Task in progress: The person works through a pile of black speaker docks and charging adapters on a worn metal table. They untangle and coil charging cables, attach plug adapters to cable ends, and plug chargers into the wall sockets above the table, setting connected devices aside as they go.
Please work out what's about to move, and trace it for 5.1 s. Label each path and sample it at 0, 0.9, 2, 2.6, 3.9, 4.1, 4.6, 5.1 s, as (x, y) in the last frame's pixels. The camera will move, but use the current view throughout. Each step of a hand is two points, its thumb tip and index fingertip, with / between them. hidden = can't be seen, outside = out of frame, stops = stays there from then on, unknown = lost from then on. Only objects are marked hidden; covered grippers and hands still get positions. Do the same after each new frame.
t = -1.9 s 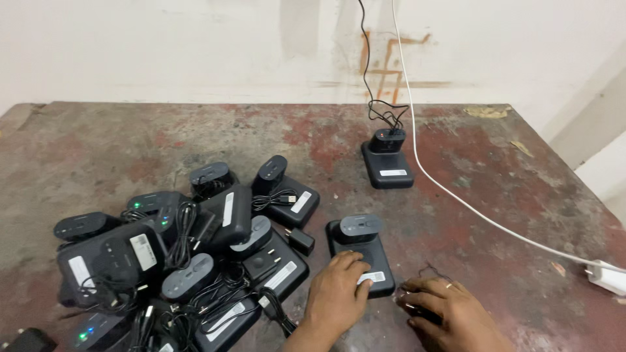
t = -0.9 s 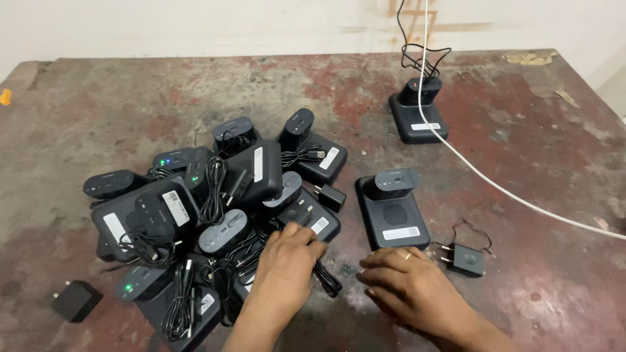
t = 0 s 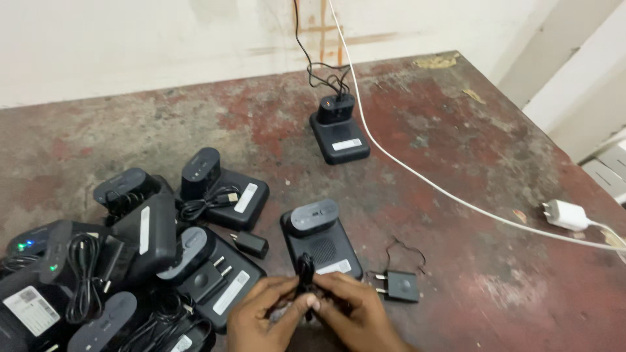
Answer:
bundled black USB cable: (305, 279) (309, 284) (323, 293) (317, 291) (297, 282) (307, 290) (308, 293) (317, 297)
thin black twist tie: hidden hidden hidden hidden (312, 293) (321, 295) (324, 288) hidden
left hand: (310, 296)/(299, 278) (304, 292)/(303, 285) (303, 294)/(307, 256) (308, 311)/(297, 261) (295, 304)/(294, 265) (310, 312)/(300, 266) (310, 314)/(308, 271) (313, 316)/(312, 276)
right hand: (314, 303)/(308, 277) (319, 317)/(318, 257) (334, 292)/(332, 285) (327, 297)/(325, 291) (325, 300)/(325, 290) (323, 306)/(324, 294) (333, 292)/(331, 285) (342, 292)/(329, 307)

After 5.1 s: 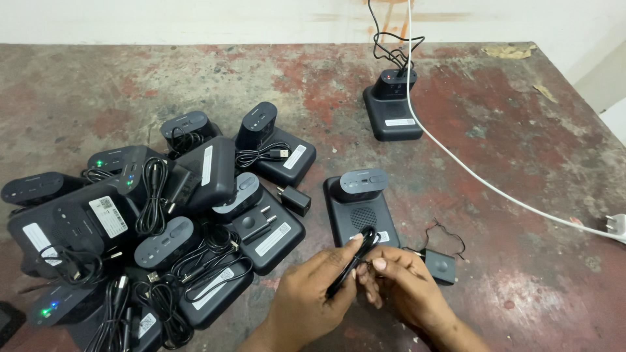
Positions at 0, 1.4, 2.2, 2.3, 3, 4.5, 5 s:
bundled black USB cable: (352, 262) (336, 279) (354, 272) (355, 269) (348, 257) (308, 260) (325, 259)
left hand: (352, 273)/(359, 235) (342, 249)/(334, 282) (350, 264)/(349, 228) (338, 261)/(346, 228) (346, 258)/(347, 260) (301, 277)/(294, 274) (350, 241)/(346, 235)
right hand: (380, 260)/(363, 272) (352, 289)/(352, 281) (365, 269)/(366, 266) (367, 265)/(368, 264) (359, 273)/(360, 268) (348, 277)/(347, 268) (402, 244)/(399, 235)

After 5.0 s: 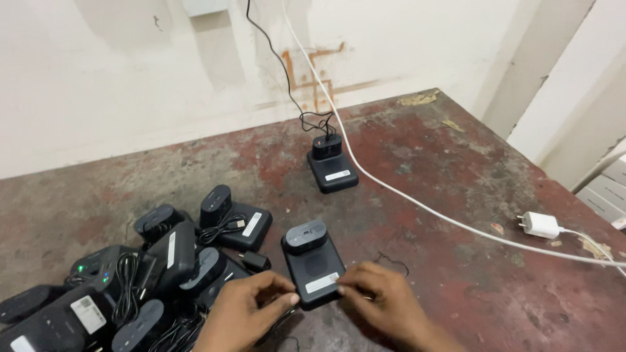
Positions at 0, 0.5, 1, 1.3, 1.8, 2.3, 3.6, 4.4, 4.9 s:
loose black charging cable: (308, 115) (308, 115) (262, 79) (263, 97) (258, 92) (288, 175) (321, 158) hidden hidden
black two-pin plug adapter: hidden outside outside outside (241, 170) (296, 209) hidden hidden hidden
left hand: (295, 298)/(294, 293) (284, 121)/(269, 87) (245, 33)/(253, 39) (244, 33)/(250, 37) (228, 97)/(194, 76) (260, 141)/(293, 157) (316, 137)/(315, 135) (325, 143)/(320, 137) (327, 142)/(322, 139)
right hand: (342, 290)/(339, 282) (300, 192)/(293, 165) (255, 45)/(261, 23) (240, 14)/(239, 19) (241, 50)/(230, 63) (278, 211)/(287, 138) (339, 163)/(333, 145) (342, 168)/(333, 145) (342, 168)/(331, 145)

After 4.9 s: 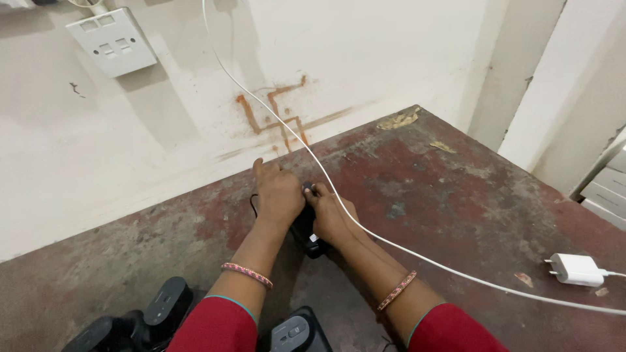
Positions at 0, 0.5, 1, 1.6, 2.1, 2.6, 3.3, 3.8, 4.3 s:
loose black charging cable: hidden hidden hidden hidden hidden (290, 215) (318, 262) (319, 266) (347, 334)
black two-pin plug adapter: hidden hidden hidden hidden hidden hidden (306, 206) (343, 216) (408, 318)
left hand: (300, 187)/(294, 185) (300, 184)/(291, 186) (298, 185)/(291, 188) (300, 186)/(292, 189) (304, 186)/(294, 189) (287, 175)/(281, 187) (294, 202)/(294, 210) (283, 199)/(286, 210) (302, 290)/(321, 299)
right hand: (322, 216)/(306, 190) (321, 216)/(305, 189) (321, 216)/(304, 190) (320, 215)/(303, 188) (320, 213)/(305, 187) (321, 217)/(312, 186) (326, 229)/(325, 222) (333, 224)/(333, 208) (398, 264)/(373, 268)

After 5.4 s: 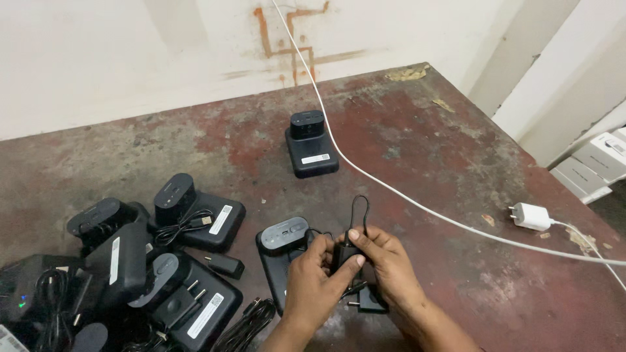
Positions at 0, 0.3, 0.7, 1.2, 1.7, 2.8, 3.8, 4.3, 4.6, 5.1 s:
loose black charging cable: (347, 240) (347, 238) (353, 235) (365, 231) (351, 246) (321, 259) (336, 260) (298, 286) (294, 285) (303, 270)
black two-pin plug adapter: (346, 260) (344, 260) (347, 261) (352, 268) (325, 335) outside stops
left hand: (361, 259)/(340, 260) (359, 258)/(338, 262) (359, 260)/(340, 261) (365, 270)/(341, 265) (334, 335)/(324, 315) (302, 235)/(317, 230) (347, 277)/(336, 248) (267, 245)/(284, 230) (267, 243)/(282, 229) (254, 236)/(262, 221)
right hand: (356, 232)/(345, 237) (356, 232)/(345, 240) (357, 230)/(345, 241) (386, 212)/(369, 219) (373, 220)/(366, 207) (328, 282)/(330, 236) (351, 255)/(344, 234) (337, 272)/(325, 239) (322, 301)/(312, 255) (344, 276)/(340, 230)

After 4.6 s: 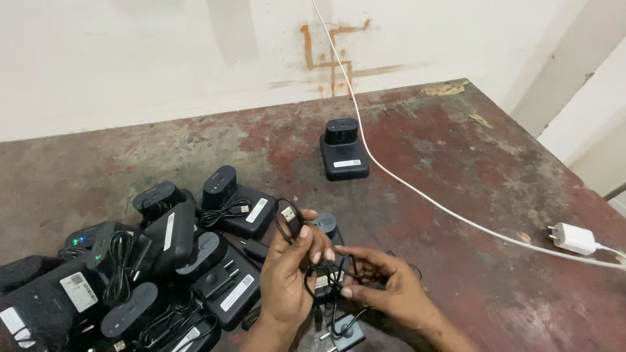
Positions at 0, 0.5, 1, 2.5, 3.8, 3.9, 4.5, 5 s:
loose black charging cable: (321, 269) (330, 259) (346, 254) (359, 263) (354, 259) (354, 259) (337, 249) (335, 251)
left hand: (302, 227)/(315, 217) (290, 222)/(298, 210) (301, 228)/(309, 219) (342, 239)/(352, 244) (373, 257)/(358, 234) (380, 265)/(356, 230) (321, 232)/(331, 219) (310, 228)/(330, 223)
right hand: (345, 289)/(339, 248) (367, 270)/(366, 229) (390, 241)/(387, 231) (386, 252)/(382, 244) (364, 261)/(360, 221) (365, 262)/(364, 218) (355, 268)/(349, 239) (360, 261)/(354, 235)

